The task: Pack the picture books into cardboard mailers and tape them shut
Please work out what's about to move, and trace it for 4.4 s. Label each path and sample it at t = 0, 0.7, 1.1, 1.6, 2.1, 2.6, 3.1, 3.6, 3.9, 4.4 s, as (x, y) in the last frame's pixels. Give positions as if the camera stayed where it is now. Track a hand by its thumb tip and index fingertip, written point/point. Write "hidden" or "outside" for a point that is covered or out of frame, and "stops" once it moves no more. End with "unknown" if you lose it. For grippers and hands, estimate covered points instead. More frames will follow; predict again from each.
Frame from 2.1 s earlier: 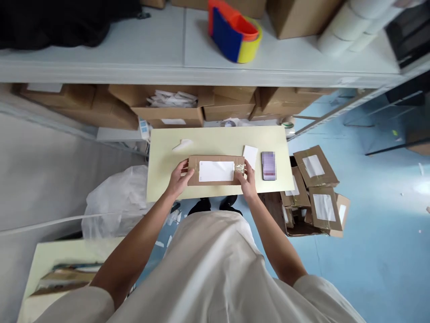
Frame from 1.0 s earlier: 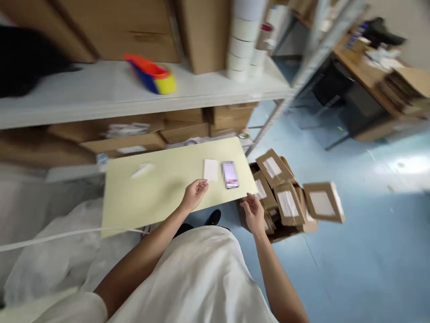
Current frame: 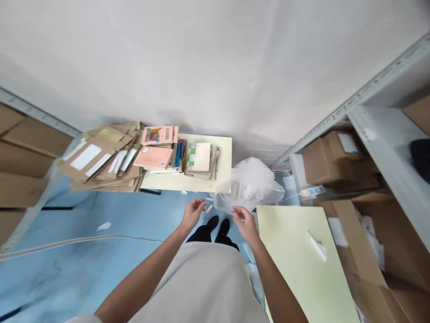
pink picture book: (153, 158) (153, 158) (154, 157) (147, 157) (188, 168) (282, 269) outside outside outside outside
left hand: (208, 202)/(205, 201) (146, 171)/(136, 161) (147, 171)/(148, 157) (138, 166)/(140, 161) (170, 172)/(179, 168) (259, 258)/(256, 255) (304, 317)/(296, 304) (319, 307)/(309, 293) (325, 309)/(317, 300) outside/(327, 319)
right hand: (234, 211)/(232, 208) (169, 179)/(166, 164) (161, 166)/(158, 158) (154, 165)/(154, 162) (191, 171)/(198, 168) (300, 290)/(295, 275) outside outside outside outside

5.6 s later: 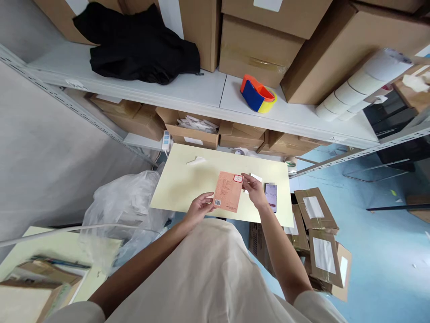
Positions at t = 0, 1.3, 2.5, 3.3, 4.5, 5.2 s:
pink picture book: (228, 192) (225, 190) (182, 153) (179, 151) stops
orange and blue tape dispenser: (258, 95) (258, 95) hidden hidden (261, 100) (240, 189)
white backing paper scrap: (196, 161) (196, 161) (173, 146) hidden hidden hidden
left hand: (216, 204)/(216, 195) (215, 199)/(214, 194) (172, 162)/(174, 159) (167, 160)/(167, 157) (263, 112)/(259, 101) (236, 199)/(234, 188)
right hand: (243, 180)/(240, 174) (234, 199)/(231, 193) (187, 158)/(188, 156) (187, 156)/(192, 152) (271, 111)/(274, 103) (243, 200)/(248, 196)

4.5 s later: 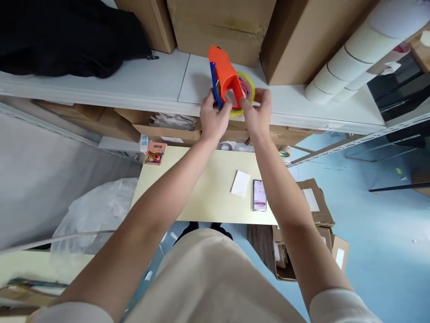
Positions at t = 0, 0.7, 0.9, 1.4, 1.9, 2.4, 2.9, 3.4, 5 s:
orange and blue tape dispenser: (229, 85) (224, 190) (224, 194) (224, 194) (224, 195) (223, 194) stops
white foam wrapping sheet: hidden hidden hidden hidden hidden hidden hidden (124, 237) (48, 238)
left hand: (232, 102)/(225, 87) (220, 201)/(218, 189) (220, 205)/(218, 192) (220, 209)/(213, 197) (212, 209)/(209, 203) (193, 222)/(193, 216) (132, 242)/(135, 236) (94, 249)/(103, 245) (6, 262)/(10, 239)
right hand: (241, 99)/(247, 87) (227, 203)/(234, 197) (227, 206)/(234, 199) (229, 207)/(236, 199) (235, 208)/(240, 199) (225, 208)/(226, 203) (159, 218)/(162, 216) (109, 240)/(106, 241) outside

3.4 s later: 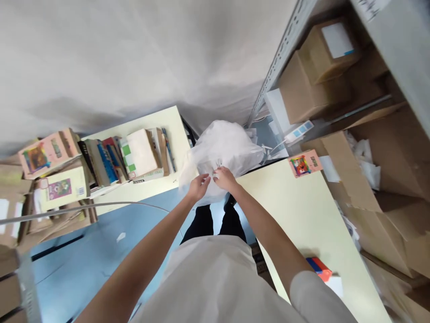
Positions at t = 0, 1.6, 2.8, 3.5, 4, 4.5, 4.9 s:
pink picture book: (305, 163) (305, 163) (305, 163) (305, 163) (305, 163) (303, 165) (303, 206)
white foam wrapping sheet: (212, 175) (262, 206) (269, 214) (255, 198) (265, 206) (258, 198) (258, 198)
left hand: (210, 178)/(210, 176) (231, 186)/(238, 163) (288, 212)/(292, 199) (264, 222)/(277, 201) (285, 201)/(288, 181) (291, 165)/(292, 163) (292, 205)/(293, 199)
right hand: (216, 179)/(212, 174) (344, 299)/(315, 254) (295, 274)/(299, 265) (269, 237)/(287, 234) (287, 224)/(300, 222) (298, 177)/(299, 174) (302, 222)/(300, 220)

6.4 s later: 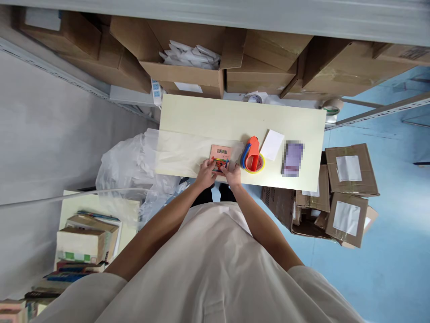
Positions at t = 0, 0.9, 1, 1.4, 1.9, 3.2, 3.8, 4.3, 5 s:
pink picture book: (220, 158) (218, 146) (215, 150) (220, 151) (214, 152) (203, 144) (203, 145) (197, 136) (178, 106)
white foam wrapping sheet: (193, 154) (195, 144) (196, 144) (200, 144) (195, 153) (202, 144) (203, 145) (196, 138) (177, 107)
left hand: (216, 174)/(217, 162) (203, 143)/(212, 153) (199, 142)/(207, 149) (214, 155)/(216, 152) (214, 159)/(217, 163) (198, 145)/(205, 153) (196, 156)/(198, 152) (194, 153)/(192, 147) (177, 123)/(175, 121)
right hand: (222, 167)/(228, 165) (213, 157)/(214, 154) (212, 154)/(213, 153) (220, 163)/(225, 157) (216, 167)/(218, 158) (198, 153)/(203, 150) (201, 156)/(204, 152) (200, 154)/(203, 145) (185, 131)/(186, 118)

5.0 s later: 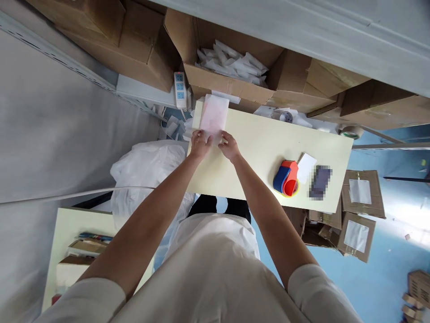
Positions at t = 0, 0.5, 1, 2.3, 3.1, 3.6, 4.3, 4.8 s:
orange and blue tape dispenser: (286, 179) (286, 179) (286, 179) (301, 187) (291, 208) hidden hidden hidden
left hand: (212, 137)/(207, 133) (213, 142)/(207, 139) (226, 159)/(222, 154) unknown
right hand: (219, 146)/(219, 132) (219, 150)/(224, 136) (238, 184)/(236, 173) (293, 204)/(296, 192) (219, 221)/(213, 214) (147, 282)/(144, 280) outside outside

